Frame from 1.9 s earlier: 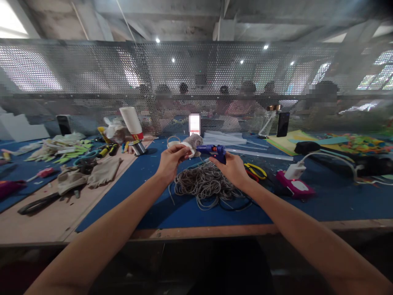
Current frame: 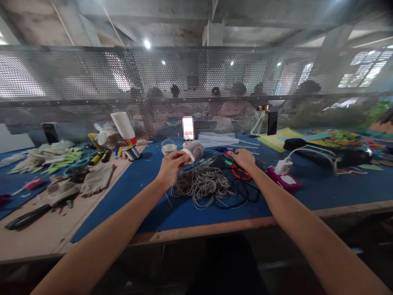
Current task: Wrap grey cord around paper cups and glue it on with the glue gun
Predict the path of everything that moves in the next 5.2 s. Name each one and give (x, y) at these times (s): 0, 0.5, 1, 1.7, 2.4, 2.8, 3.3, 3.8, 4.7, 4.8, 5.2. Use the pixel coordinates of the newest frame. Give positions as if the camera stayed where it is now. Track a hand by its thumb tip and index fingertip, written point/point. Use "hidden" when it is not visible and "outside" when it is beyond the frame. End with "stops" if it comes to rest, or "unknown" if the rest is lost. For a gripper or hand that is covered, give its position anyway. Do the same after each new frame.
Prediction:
cord-wrapped paper cup: (193, 152) (195, 152) (199, 157) (197, 157) (198, 158) (199, 159) (200, 159) (201, 159) (202, 161) (202, 160) (204, 154)
left hand: (192, 155)/(188, 156) (194, 156)/(190, 157) (198, 160)/(195, 160) (197, 159)/(195, 160) (200, 162)/(197, 162) (202, 164)/(198, 163) (203, 165)/(199, 164) (203, 165)/(199, 164) (204, 168)/(201, 167) (204, 168)/(201, 167) (199, 161)/(196, 160)
right hand: (229, 152)/(233, 159) (219, 147)/(218, 145) (210, 156)/(208, 156) (208, 154)/(206, 154) (206, 153)/(203, 153) (205, 152)/(204, 153) (206, 151)/(205, 153) (206, 150)/(205, 152) (205, 151)/(205, 152) (205, 151)/(205, 152) (213, 143)/(212, 137)

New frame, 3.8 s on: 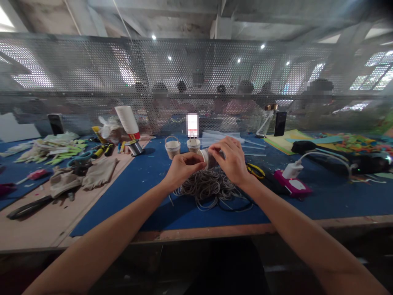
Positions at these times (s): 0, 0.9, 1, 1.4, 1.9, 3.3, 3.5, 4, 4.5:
left hand: (208, 165)/(204, 163) (209, 168)/(205, 166) (209, 168)/(205, 166) (204, 160)/(201, 159) (199, 153)/(198, 154) stops
right hand: (211, 149)/(210, 151) (210, 150)/(210, 151) (210, 150)/(210, 151) (220, 142)/(218, 136) (217, 145)/(214, 145) (215, 153)/(213, 141) (217, 151)/(214, 142) (218, 151)/(215, 143) (225, 143)/(221, 139)

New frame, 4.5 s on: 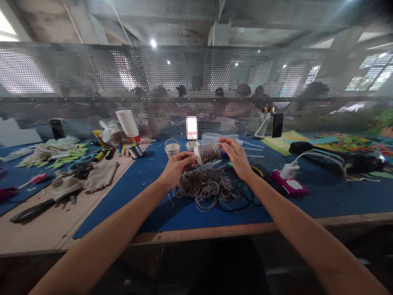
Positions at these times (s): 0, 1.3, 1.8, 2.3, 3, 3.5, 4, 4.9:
cord-wrapped paper cup: (208, 153) (198, 150) (199, 150) (201, 154) (197, 150) (193, 146) (191, 142) (192, 143)
blue hot glue gun: hidden (229, 135) (225, 138) (221, 144) (221, 143) (219, 144) (214, 152) (213, 153)
left hand: (199, 157)/(197, 158) (191, 152)/(189, 153) (190, 152)/(187, 153) (195, 156)/(192, 156) (189, 153)/(187, 152) (184, 149)/(182, 147) stops
right hand: (223, 145)/(220, 141) (232, 138)/(233, 142) (218, 152)/(224, 152) (211, 156)/(214, 153) (213, 156)/(218, 157) (213, 153)/(211, 155) (206, 159)/(210, 163) (207, 159)/(209, 160)

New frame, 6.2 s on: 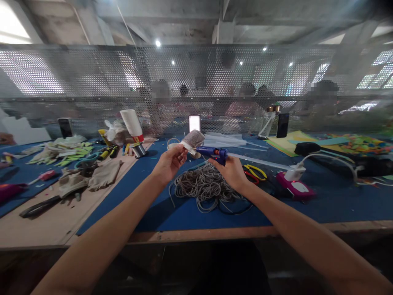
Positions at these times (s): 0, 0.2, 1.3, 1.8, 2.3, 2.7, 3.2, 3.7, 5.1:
cord-wrapped paper cup: (193, 142) (194, 142) (193, 141) (193, 142) (194, 143) (194, 143) (196, 145) (194, 145) (201, 149)
blue hot glue gun: (215, 153) (215, 153) (215, 153) (216, 154) (215, 154) (216, 154) (217, 151) (229, 139) (231, 157)
left hand: (182, 147)/(181, 146) (182, 146)/(181, 145) (181, 146)/(180, 145) (184, 147)/(181, 146) (185, 148)/(183, 146) (186, 149)/(184, 147) (189, 149)/(187, 149) (186, 148)/(183, 147) (191, 150)/(189, 151)
right hand: (209, 159)/(212, 157) (210, 159)/(213, 157) (210, 159)/(213, 155) (210, 159)/(213, 156) (210, 159)/(213, 156) (210, 159)/(213, 156) (210, 157)/(214, 158) (224, 146)/(226, 151) (224, 147)/(223, 143)

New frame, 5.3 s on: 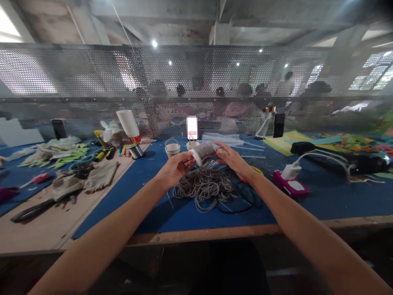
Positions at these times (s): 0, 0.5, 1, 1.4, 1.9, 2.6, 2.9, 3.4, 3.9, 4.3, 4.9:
cord-wrapped paper cup: (203, 152) (212, 156) (209, 171) (208, 165) (205, 159) (205, 162) (198, 150) (194, 147) stops
left hand: (192, 153)/(190, 154) (198, 155)/(197, 158) (204, 172)/(204, 155) (203, 165)/(203, 152) (199, 163)/(198, 152) (202, 166)/(199, 153) (196, 156)/(189, 148) (191, 151)/(184, 144) (189, 150)/(182, 144) stops
right hand: (216, 151)/(213, 143) (218, 150)/(213, 145) (208, 166)/(205, 159) (215, 153)/(208, 152) (219, 149)/(209, 150) (218, 149)/(217, 151) (223, 147)/(222, 148) (222, 155)/(223, 158) (219, 160)/(221, 163) (215, 167)/(215, 169) (214, 170)/(215, 173)

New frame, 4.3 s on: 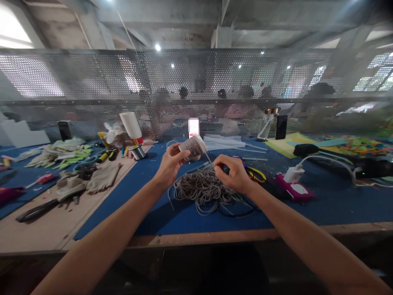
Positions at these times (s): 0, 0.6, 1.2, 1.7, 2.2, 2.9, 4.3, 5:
left hand: (190, 152)/(183, 146) (189, 150)/(183, 146) (189, 151)/(183, 146) (192, 153)/(184, 146) (196, 156)/(187, 147) (197, 158)/(189, 148) (197, 156)/(190, 150) (196, 156)/(192, 152)
right hand: (216, 169)/(217, 171) (215, 172)/(216, 175) (215, 172)/(216, 175) (211, 166)/(214, 169) (212, 157)/(213, 159) (213, 159)/(211, 159) (213, 159)/(214, 162) (212, 160)/(214, 164)

